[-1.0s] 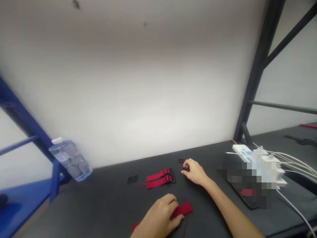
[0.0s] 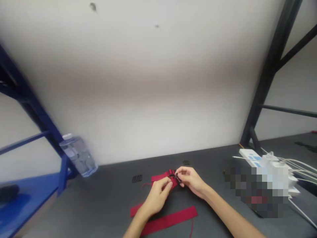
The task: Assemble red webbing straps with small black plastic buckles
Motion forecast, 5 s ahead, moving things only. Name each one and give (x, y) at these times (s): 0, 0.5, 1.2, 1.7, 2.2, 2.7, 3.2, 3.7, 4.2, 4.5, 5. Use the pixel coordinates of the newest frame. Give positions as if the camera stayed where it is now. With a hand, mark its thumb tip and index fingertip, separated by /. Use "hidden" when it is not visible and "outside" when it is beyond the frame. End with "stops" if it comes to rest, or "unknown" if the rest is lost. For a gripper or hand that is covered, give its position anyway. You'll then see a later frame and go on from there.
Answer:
red webbing strap: (168, 184) (169, 187) (171, 187) (175, 179) (174, 187) (170, 183) (171, 182) (172, 183) (173, 185) (171, 188) (170, 189)
black plastic loop ring: (177, 177) (174, 180) (173, 182) (183, 170) (179, 174) hidden hidden hidden hidden hidden hidden
black plastic slider buckle: (140, 178) (140, 178) (140, 178) (140, 178) (140, 178) (139, 177) (139, 176) (159, 178) (165, 185) (169, 188) (170, 189)
left hand: (173, 183)/(173, 191) (173, 182)/(173, 193) (175, 186)/(175, 193) (171, 183)/(173, 186) (171, 186)/(170, 185) (145, 175)/(146, 172) (140, 178)/(142, 175) (158, 177)/(159, 172) (166, 184)/(167, 179) (168, 188)/(170, 183) (172, 191)/(171, 185)
right hand: (179, 176)/(178, 175) (176, 179)/(176, 178) (173, 181)/(176, 180) (182, 168)/(185, 172) (180, 178)/(179, 171) (177, 182)/(177, 183) (178, 182)/(178, 182) (177, 180)/(179, 182) (176, 184)/(179, 185) (176, 187)/(179, 186) (175, 191)/(173, 182)

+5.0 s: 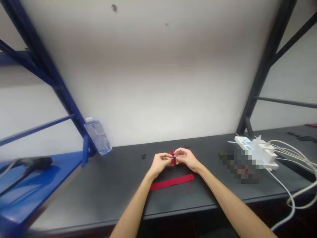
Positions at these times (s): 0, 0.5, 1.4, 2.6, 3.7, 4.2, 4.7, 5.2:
red webbing strap: (173, 160) (176, 162) (175, 161) (168, 165) (178, 164) (179, 162) (179, 160) (173, 163)
left hand: (174, 160)/(173, 158) (175, 160)/(174, 159) (174, 162)/(172, 159) (160, 165)/(155, 162) (177, 168)/(173, 164) (177, 166)/(173, 162) (176, 165)/(171, 162) (173, 161)/(172, 163)
right hand: (176, 160)/(175, 156) (178, 159)/(179, 161) (175, 166)/(177, 161) (179, 168)/(178, 162) (188, 158)/(188, 158) (190, 157)/(188, 157) (188, 154)/(188, 150) (185, 156)/(184, 154)

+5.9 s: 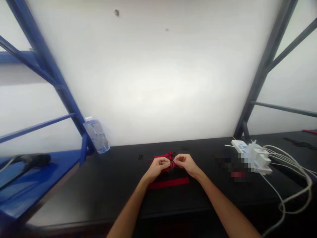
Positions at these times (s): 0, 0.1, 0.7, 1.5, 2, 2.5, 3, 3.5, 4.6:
left hand: (171, 164)/(171, 164) (171, 164)/(171, 165) (173, 166)/(173, 159) (174, 166)/(174, 164) (172, 163)/(171, 161) (174, 167)/(173, 160) (174, 166)/(173, 159) (174, 167)/(172, 159) (174, 172)/(173, 163)
right hand: (175, 162)/(175, 162) (174, 162)/(175, 163) (175, 160)/(174, 156) (174, 163)/(174, 164) (179, 155)/(179, 156) (174, 161)/(176, 162) (175, 162)/(174, 161) (175, 162)/(175, 161) (174, 167)/(177, 162)

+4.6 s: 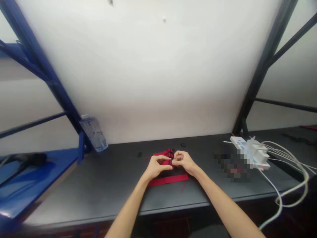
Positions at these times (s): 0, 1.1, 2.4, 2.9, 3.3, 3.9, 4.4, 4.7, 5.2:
red webbing strap: (167, 163) (168, 162) (169, 162) (167, 160) (166, 160) (164, 163) (162, 162) (161, 163) (159, 164)
red webbing strap: (168, 180) (168, 180) (168, 180) (168, 180) (168, 180) (168, 180) (168, 180) (168, 180) (161, 181)
left hand: (172, 169)/(171, 160) (172, 166)/(171, 159) (168, 158)/(167, 164) (165, 156)/(164, 162) (162, 160)/(162, 158) (158, 165)/(156, 161) (157, 163)/(153, 161) (157, 162)/(154, 161) (175, 179)/(177, 176)
right hand: (173, 164)/(175, 159) (172, 161)/(175, 157) (169, 166)/(169, 160) (171, 166)/(173, 157) (176, 159)/(178, 153) (177, 161)/(176, 157) (176, 158)/(177, 156) (184, 150)/(182, 146) (185, 151)/(183, 149)

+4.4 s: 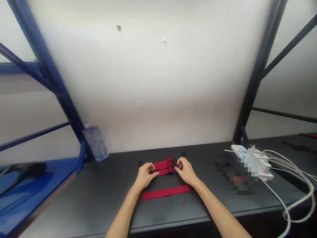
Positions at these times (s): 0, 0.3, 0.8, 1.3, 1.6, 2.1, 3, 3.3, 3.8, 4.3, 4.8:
red webbing strap: (166, 192) (166, 192) (165, 191) (163, 194) (164, 190) (162, 201) (163, 203) (163, 204) (163, 207) (165, 205) (168, 195)
black plastic loop ring: (184, 154) (184, 154) (185, 157) (188, 168) (183, 176) (183, 178) (180, 185) (179, 185) (176, 189) (177, 184) (187, 179)
left hand: (158, 173)/(155, 171) (159, 172)/(156, 171) (178, 191)/(179, 187) (169, 186)/(172, 185) (170, 184)/(174, 180) (174, 183)/(176, 183) (174, 183)/(176, 185) (174, 185)/(176, 185) (175, 186)/(177, 188) (169, 181)/(170, 180) (143, 172)/(144, 167)
right hand: (178, 167)/(179, 165) (186, 159)/(184, 155) (187, 160)/(184, 158) (186, 169)/(185, 166) (182, 173)/(183, 173) (183, 174)/(183, 174) (181, 178)/(181, 179) (180, 180)/(181, 180) (178, 184)/(178, 184) (179, 181)/(181, 179) (186, 179)/(185, 175)

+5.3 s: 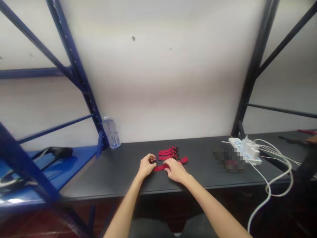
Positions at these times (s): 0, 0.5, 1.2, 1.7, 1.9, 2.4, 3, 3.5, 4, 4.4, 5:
black plastic slider buckle: (154, 161) (156, 159) (160, 162) (161, 163) (163, 162) (165, 163) (166, 164) (165, 164) (170, 163) (173, 163) (173, 162)
left hand: (154, 164)/(156, 159) (157, 159)/(156, 156) (159, 160)/(160, 159) (164, 164)/(164, 162) (166, 165)/(166, 161) (166, 162)/(165, 161) (165, 163)/(165, 161) (166, 165)/(165, 161) (164, 163)/(162, 162) (159, 164)/(159, 164) (159, 164)/(156, 160)
right hand: (167, 169)/(164, 165) (165, 167)/(166, 168) (170, 163)/(167, 164) (170, 163)/(168, 163) (170, 163)/(168, 161) (170, 163)/(171, 163) (169, 165)/(170, 164) (167, 167)/(168, 162) (169, 166)/(168, 160) (173, 166)/(172, 160) (174, 166)/(174, 157)

